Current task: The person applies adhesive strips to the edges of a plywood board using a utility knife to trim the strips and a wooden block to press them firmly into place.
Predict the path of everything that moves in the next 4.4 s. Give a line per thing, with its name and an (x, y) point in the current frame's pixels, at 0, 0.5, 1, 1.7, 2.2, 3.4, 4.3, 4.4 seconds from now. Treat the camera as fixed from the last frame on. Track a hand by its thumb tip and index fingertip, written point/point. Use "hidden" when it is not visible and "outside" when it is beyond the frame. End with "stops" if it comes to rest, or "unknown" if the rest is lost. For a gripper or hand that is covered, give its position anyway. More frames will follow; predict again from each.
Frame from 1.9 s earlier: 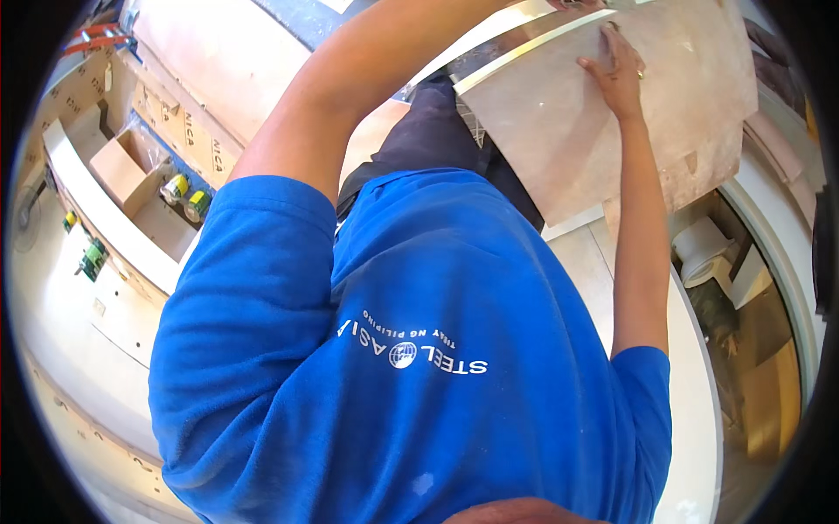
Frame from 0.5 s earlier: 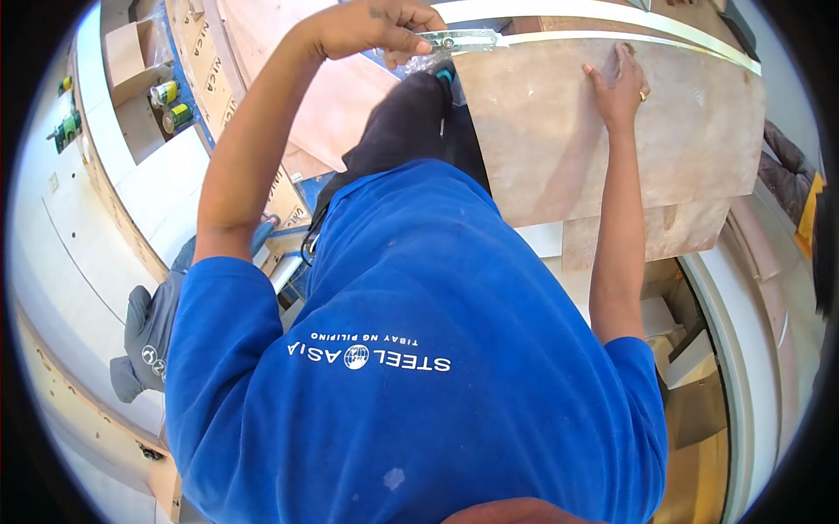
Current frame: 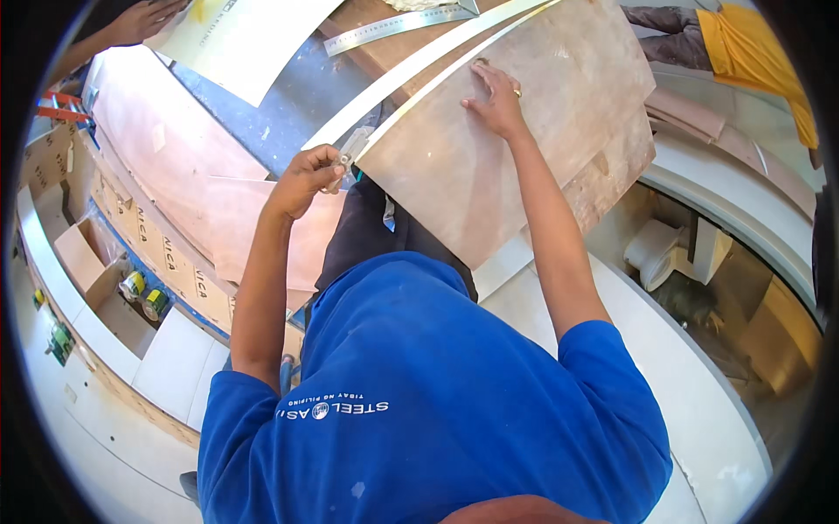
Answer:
utility knife: (351, 148) (362, 178) (370, 160) (339, 241) (346, 211) outside stops
plywood board with edge strip: (518, 124) (519, 110) (510, 106) (520, 137) (510, 124) (531, 113) stops
left hand: (342, 168)/(342, 167) (368, 192)/(369, 185) (375, 174)/(375, 173) (345, 249)/(348, 243) (347, 224)/(350, 222) (575, 1)/outside stops
right hand: (463, 102)/(474, 66) (488, 96)/(505, 63) (561, 130)/(588, 140) (573, 139)/(600, 135) (556, 36)/(575, 29) stops

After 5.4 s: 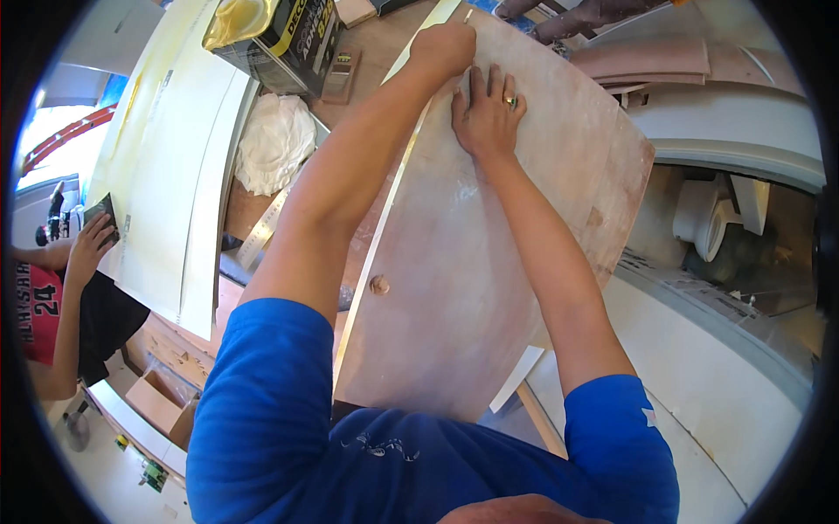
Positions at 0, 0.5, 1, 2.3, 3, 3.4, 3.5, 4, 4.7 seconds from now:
utility knife: (465, 20) (431, 100) (377, 237) hidden (415, 128) (379, 232) (383, 221) (403, 164) (432, 93)
left hand: (462, 51)/(457, 50) (419, 128)/(421, 114) (360, 286)/(365, 244) (468, 35)/(463, 31) (398, 166)/(404, 133) (367, 264)/(371, 220) (384, 192)/(384, 153) (464, 35)/(463, 20) (420, 122)/(419, 105)

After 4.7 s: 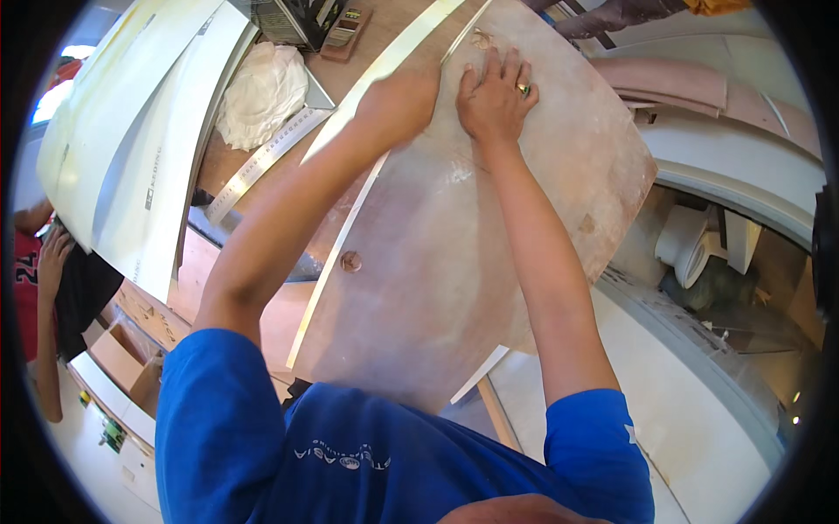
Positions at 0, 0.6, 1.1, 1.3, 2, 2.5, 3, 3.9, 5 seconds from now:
utility knife: (439, 65) (363, 200) (318, 226) (340, 206) (466, 23) (410, 86) (355, 164) (420, 78) (442, 56)
plywood board with edge strip: (456, 207) (459, 211) (454, 216) (466, 197) (483, 166) (474, 177) (463, 180) (470, 189) (472, 182)
left hand: (421, 93)/(423, 76) (350, 253)/(350, 209) (318, 258)/(312, 232) (331, 235)/(328, 209) (450, 46)/(455, 34) (451, 41)/(446, 41) (329, 202)/(348, 163) (402, 113)/(403, 101) (427, 82)/(430, 69)
right hand: (470, 69)/(497, 46) (472, 68)/(496, 47) (459, 146)/(480, 119) (463, 130)/(488, 104) (493, 78)/(518, 62) (493, 72)/(518, 54) (491, 71)/(514, 53) (463, 111)/(485, 87) (468, 111)/(488, 88)

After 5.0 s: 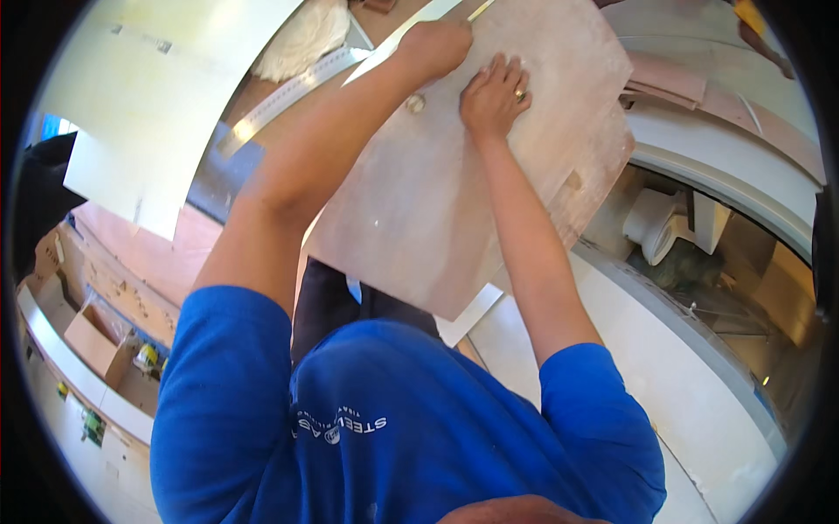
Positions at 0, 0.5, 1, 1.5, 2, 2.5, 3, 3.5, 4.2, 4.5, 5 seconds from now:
utility knife: (468, 22) (359, 147) (352, 135) (413, 67) (496, 4) (435, 49) (363, 116) (365, 114) (390, 90) (350, 135) (314, 158)
plywood board with edge strip: (478, 134) (473, 143) (481, 139) (510, 108) (510, 103) (496, 120) (497, 116) (497, 115) (490, 117) stops
left hand: (452, 42)/(454, 32) (332, 181)/(353, 144) (348, 166)/(348, 131) (407, 80)/(411, 50) (479, 16)/(483, 9) (446, 39)/(438, 36) (329, 151)/(352, 117) (346, 150)/(359, 116) (370, 121)/(383, 89) (328, 176)/(345, 135) (294, 198)/(305, 159)
right hand: (482, 72)/(500, 55) (479, 69)/(499, 52) (420, 160)/(446, 131) (453, 108)/(479, 85) (456, 107)/(481, 85) (453, 104)/(478, 81) (456, 98)/(481, 76) (409, 114)/(437, 89) (410, 118)/(438, 94) (412, 117)/(439, 93) (415, 113)/(440, 88)

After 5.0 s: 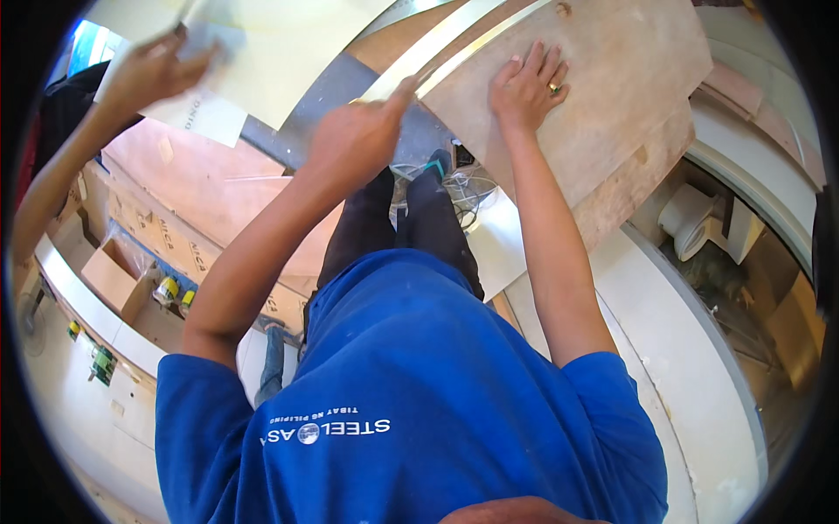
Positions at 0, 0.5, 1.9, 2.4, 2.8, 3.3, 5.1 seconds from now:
utility knife: (417, 81) (494, 31) (413, 96) (474, 29) outside outside (305, 184)
plywood board with edge strip: (583, 81) (582, 81) (574, 95) (593, 78) (597, 73) (602, 75) (578, 97)
left hand: (389, 119)/(406, 81) (464, 54)/(484, 29) (384, 134)/(403, 102) (454, 63)/(466, 30) (544, 6)/outside outside (302, 220)/(311, 190)

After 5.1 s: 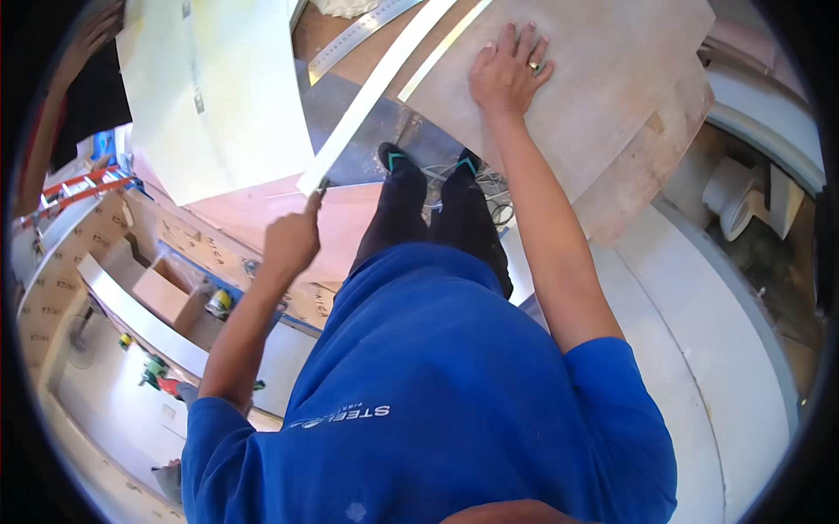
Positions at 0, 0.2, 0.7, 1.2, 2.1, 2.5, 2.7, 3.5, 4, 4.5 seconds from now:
utility knife: (320, 191) (359, 179) (389, 155) (447, 115) (437, 72) outside outside outside (433, 58) (429, 65)
plywood board with edge strip: (570, 72) (572, 52) (560, 59) (565, 81) (580, 46) (579, 39) (580, 39) (574, 47) (564, 72) (576, 74)
left hand: (319, 223)/(325, 196) (347, 202)/(347, 184) (386, 174)/(396, 176) (447, 130)/(456, 130) (426, 93)/(424, 99) outside outside outside (407, 86)/(428, 54) (412, 95)/(425, 67)
right hand: (486, 51)/(509, 28) (494, 48)/(515, 24) (454, 93)/(458, 69) (507, 120)/(520, 90) (492, 65)/(512, 38) (488, 41)/(512, 20) (488, 45)/(512, 23) (486, 44)/(509, 20) (486, 40)/(510, 17) (439, 130)/(460, 57)

